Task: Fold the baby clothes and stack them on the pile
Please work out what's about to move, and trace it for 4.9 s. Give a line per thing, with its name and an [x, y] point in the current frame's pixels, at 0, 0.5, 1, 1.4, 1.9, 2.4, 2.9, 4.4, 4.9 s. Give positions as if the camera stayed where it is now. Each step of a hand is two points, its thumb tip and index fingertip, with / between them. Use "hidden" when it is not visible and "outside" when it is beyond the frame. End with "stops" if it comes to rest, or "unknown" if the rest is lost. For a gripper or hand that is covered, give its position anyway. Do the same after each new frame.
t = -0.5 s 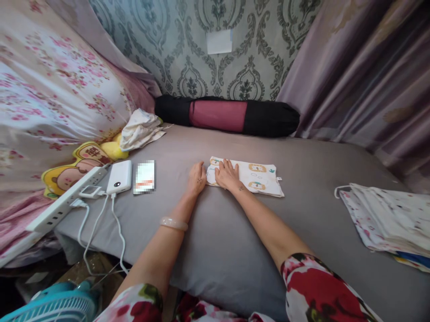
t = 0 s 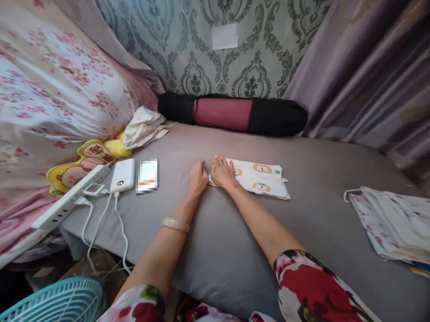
left hand: [203, 169]/[206, 163] [200, 168]/[204, 161] [208, 169]/[213, 162] [213, 172]/[217, 163] [220, 176]/[223, 169] [225, 179]/[223, 169] stops
right hand: [213, 166]/[214, 159] [208, 171]/[210, 162] [215, 166]/[214, 158] [216, 167]/[214, 160] [226, 170]/[227, 162] [235, 169]/[236, 161] [240, 171]/[241, 164] [265, 174]/[268, 168] [263, 178]/[266, 169]

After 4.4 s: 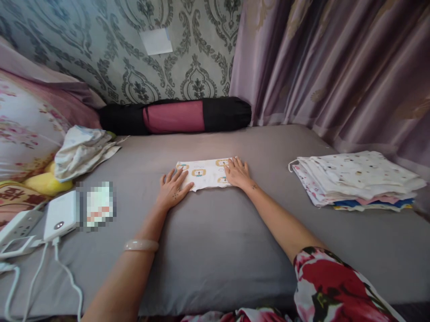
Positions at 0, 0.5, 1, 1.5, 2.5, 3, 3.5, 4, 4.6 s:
white lion-print baby garment: [209, 174] [209, 174] [209, 174] [209, 174] [210, 174] [207, 175] [207, 174] [251, 164] [341, 154]
left hand: [191, 184]/[187, 172] [191, 184]/[188, 172] [194, 186]/[187, 172] [206, 182]/[203, 171] [179, 173]/[174, 178] [181, 172]/[175, 176] [190, 173]/[179, 174] [237, 154]/[228, 158] [339, 153]/[329, 159]
right hand: [226, 167]/[229, 160] [225, 170]/[227, 162] [216, 180]/[222, 165] [210, 180]/[210, 169] [245, 168]/[246, 172] [239, 170]/[240, 169] [238, 172]/[239, 171] [297, 154]/[296, 153] [412, 141]/[414, 148]

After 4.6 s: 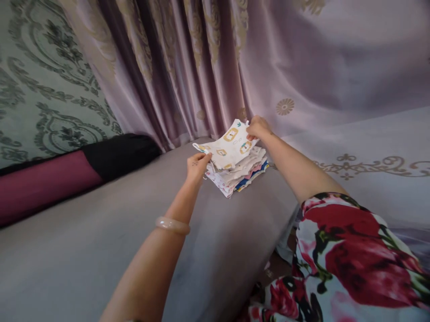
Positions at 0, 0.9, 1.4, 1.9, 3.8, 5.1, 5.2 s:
white lion-print baby garment: [226, 148] [236, 154] [236, 156] [229, 157] stops
left hand: [213, 153]/[211, 159] [226, 163]/[223, 171] unknown
right hand: [245, 129]/[248, 133] [256, 136]/[258, 136] [245, 139]/[245, 140] [239, 142]/[241, 143] unknown

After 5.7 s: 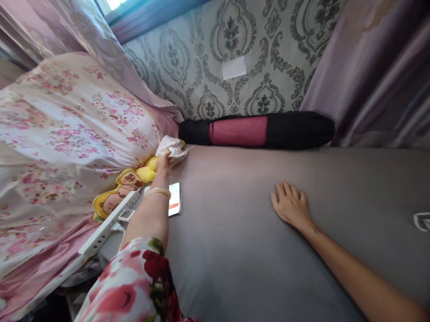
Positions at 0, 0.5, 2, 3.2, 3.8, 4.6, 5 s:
white baby top with blue trim: [172, 148] [219, 155] [311, 211] [315, 210] [307, 210] [353, 267] [325, 242]
left hand: [171, 152]/[168, 152] [215, 137]/[216, 134] [313, 194]/[313, 197] [268, 177]/[265, 171] [255, 169]/[252, 169] [256, 176]/[252, 173] [255, 168]/[255, 170]
right hand: [274, 194]/[277, 185] [274, 195]/[277, 186] [353, 207]/[354, 212] [328, 192]/[316, 193] [323, 184]/[315, 186] [389, 171]/[360, 170] [355, 181]/[342, 182]

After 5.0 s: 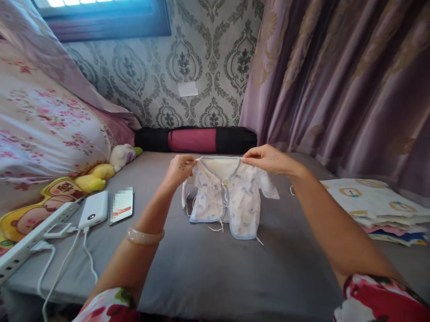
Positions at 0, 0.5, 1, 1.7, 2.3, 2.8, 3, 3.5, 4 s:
white baby top with blue trim: [226, 195] [220, 159] [222, 164] [221, 170] [221, 165] [217, 161] [216, 164] [218, 204] [219, 209]
left hand: [197, 162]/[198, 164] [186, 136]/[188, 134] unknown
right hand: [241, 161]/[241, 165] [247, 137]/[247, 139] [244, 135]/[244, 139] [243, 144]/[241, 146] [240, 134]/[241, 138] [243, 138]/[241, 139] [247, 134]/[245, 136] [235, 172]/[235, 175] [230, 177]/[231, 179]

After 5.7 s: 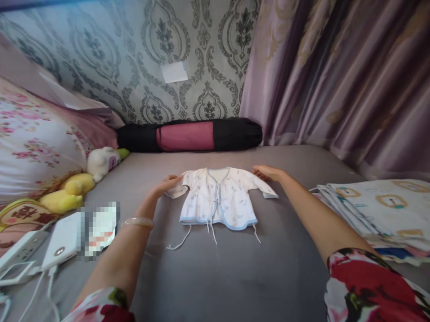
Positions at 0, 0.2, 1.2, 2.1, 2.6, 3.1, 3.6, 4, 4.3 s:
right hand: [252, 169]/[252, 177] [255, 177]/[255, 179] [278, 178]/[273, 171] [251, 221]/[249, 207] [259, 220]/[252, 205] [231, 217]/[225, 218] [227, 210]/[225, 207] [222, 201]/[223, 203] [219, 197]/[219, 196]

